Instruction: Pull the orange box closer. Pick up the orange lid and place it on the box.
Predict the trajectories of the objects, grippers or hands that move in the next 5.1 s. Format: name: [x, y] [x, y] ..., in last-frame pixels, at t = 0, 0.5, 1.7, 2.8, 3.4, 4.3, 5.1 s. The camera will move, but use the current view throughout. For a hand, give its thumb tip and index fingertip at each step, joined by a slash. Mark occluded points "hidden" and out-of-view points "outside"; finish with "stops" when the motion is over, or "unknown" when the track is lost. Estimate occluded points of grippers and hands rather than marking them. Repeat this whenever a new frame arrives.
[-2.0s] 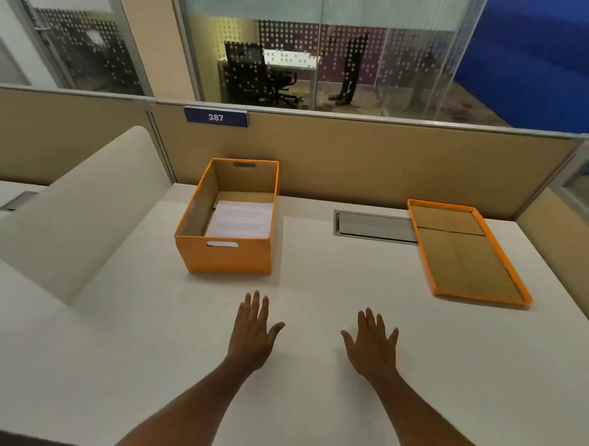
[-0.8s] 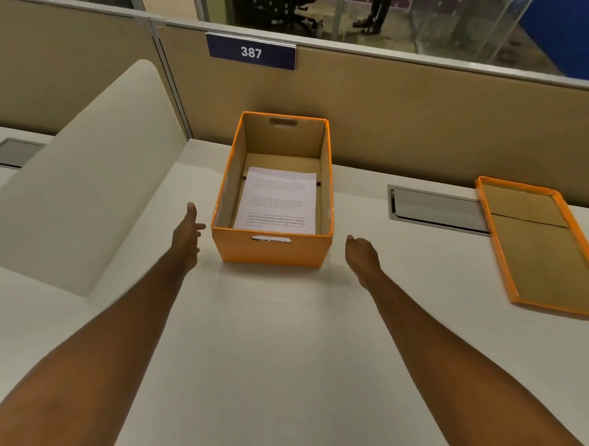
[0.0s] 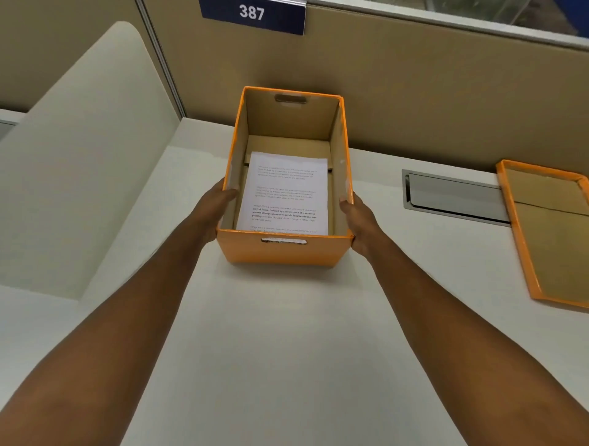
orange cardboard box: [287, 180] [351, 230] [392, 319] [366, 291] stops
orange box lid: [552, 234] [552, 234] [552, 234] [552, 234] [552, 234] [545, 236] outside
left hand: [237, 186]/[232, 178] [306, 266]/[316, 247] [355, 375]/[373, 371] [512, 378]/[469, 345] [574, 312]/[531, 294] [531, 280]/[520, 273] [548, 326]/[541, 319]
right hand: [343, 197]/[343, 190] [436, 269]/[426, 255] [506, 390]/[498, 362] [537, 375]/[522, 359] outside outside outside

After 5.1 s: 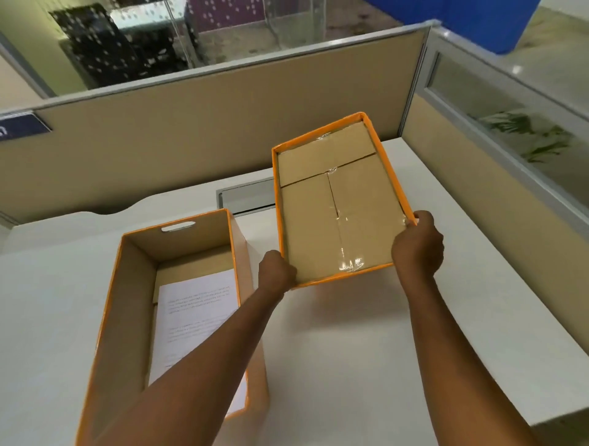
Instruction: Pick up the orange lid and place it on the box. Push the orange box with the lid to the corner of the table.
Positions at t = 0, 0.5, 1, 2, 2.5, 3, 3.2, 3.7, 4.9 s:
orange box lid: [339, 202] [314, 198] [234, 232] [145, 304] [146, 323] [154, 313] [162, 318] [169, 312] [190, 312]
left hand: [292, 270]/[289, 267] [367, 205]/[350, 224] [213, 263]/[204, 232] [70, 367]/[62, 337] [42, 406]/[70, 351] [51, 382]/[81, 341] [82, 368]/[88, 341] [75, 311]/[75, 301] [114, 268]/[111, 255]
right hand: [419, 228]/[416, 219] [365, 251]/[388, 235] [275, 286]/[308, 253] [220, 353]/[224, 348] [228, 377]/[220, 378] [231, 357]/[236, 348] [229, 355]/[243, 343] [216, 305]/[251, 272] [216, 246]/[232, 227]

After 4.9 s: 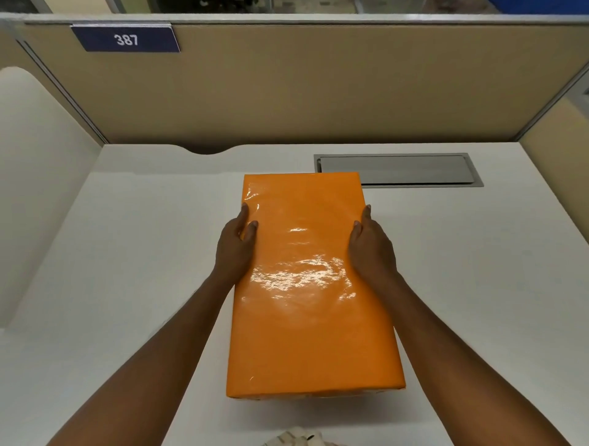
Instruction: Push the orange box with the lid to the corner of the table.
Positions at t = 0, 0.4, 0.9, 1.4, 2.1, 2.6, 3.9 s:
orange cardboard box: [315, 395] [315, 395] [315, 395] [320, 400] [199, 305] [118, 251] [81, 231]
orange box lid: [308, 279] [308, 278] [307, 278] [309, 277] [191, 208] [114, 167] [87, 154]
left hand: [252, 219]/[243, 203] [249, 219]/[236, 203] [232, 288]/[230, 270] [239, 300]/[232, 275] [116, 222]/[120, 208] [46, 183]/[59, 170] [12, 159]/[16, 166]
right hand: [357, 220]/[372, 203] [357, 222]/[371, 206] [376, 254]/[376, 238] [391, 279]/[380, 258] unknown

